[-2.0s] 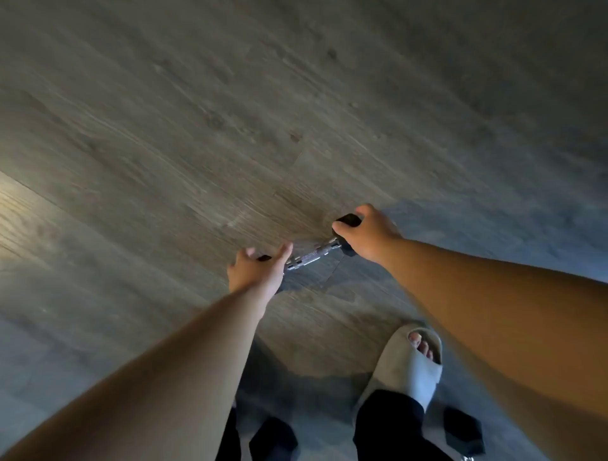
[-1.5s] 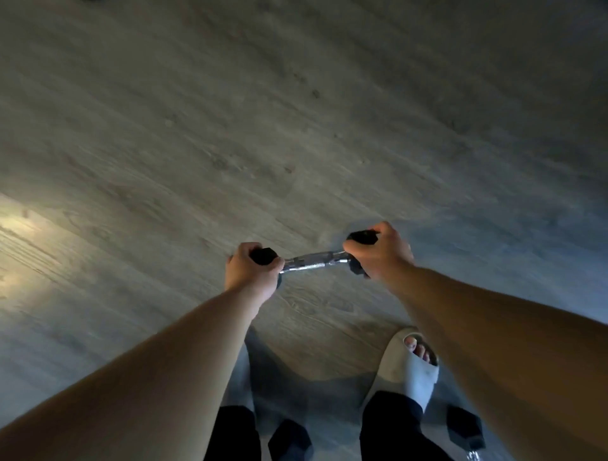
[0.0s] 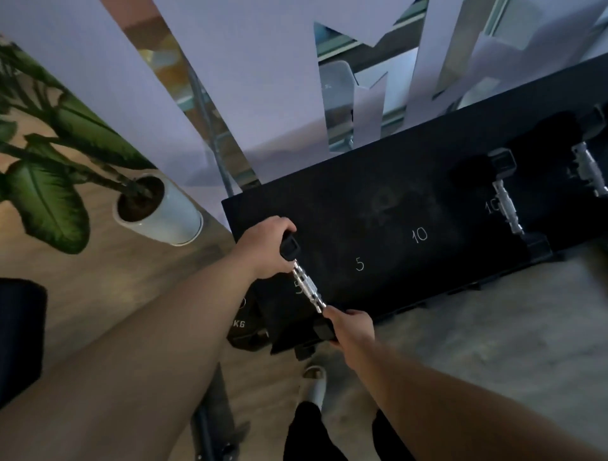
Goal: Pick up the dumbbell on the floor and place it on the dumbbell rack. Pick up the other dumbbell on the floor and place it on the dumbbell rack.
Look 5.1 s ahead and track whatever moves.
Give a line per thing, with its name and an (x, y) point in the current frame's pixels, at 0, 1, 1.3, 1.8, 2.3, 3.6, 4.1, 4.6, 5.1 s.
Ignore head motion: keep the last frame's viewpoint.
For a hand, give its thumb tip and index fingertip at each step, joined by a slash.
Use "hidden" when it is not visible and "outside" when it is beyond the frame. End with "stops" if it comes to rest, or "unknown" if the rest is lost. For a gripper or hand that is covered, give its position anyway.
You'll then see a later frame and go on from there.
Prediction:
small black hex dumbbell: (308, 286) (298, 294) stops
left hand: (294, 265)/(294, 228) (357, 290)/(355, 283) (456, 395)/(443, 381) outside outside outside outside outside outside
right hand: (323, 310)/(337, 315) (438, 364)/(438, 371) outside outside outside outside outside outside outside

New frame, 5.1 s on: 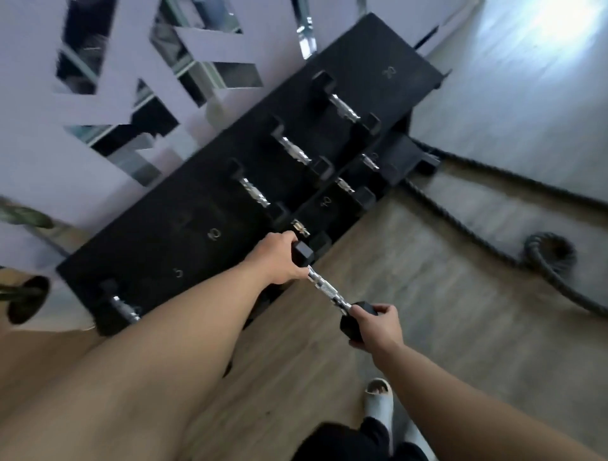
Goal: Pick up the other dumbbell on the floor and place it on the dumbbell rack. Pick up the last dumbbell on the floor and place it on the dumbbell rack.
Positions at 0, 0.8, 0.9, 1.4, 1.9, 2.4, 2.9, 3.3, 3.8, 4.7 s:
small black hex dumbbell: (328, 289) (163, 270) (166, 270) (172, 270) stops
left hand: (306, 271)/(291, 242) (141, 253)/(144, 236) (144, 253)/(146, 237) (150, 255)/(157, 234) (216, 286)/(228, 277) outside outside outside outside outside
right hand: (340, 306)/(361, 308) (169, 279)/(197, 285) (172, 279)/(198, 286) (183, 287)/(202, 285) (252, 316)/(267, 323) outside outside outside outside outside

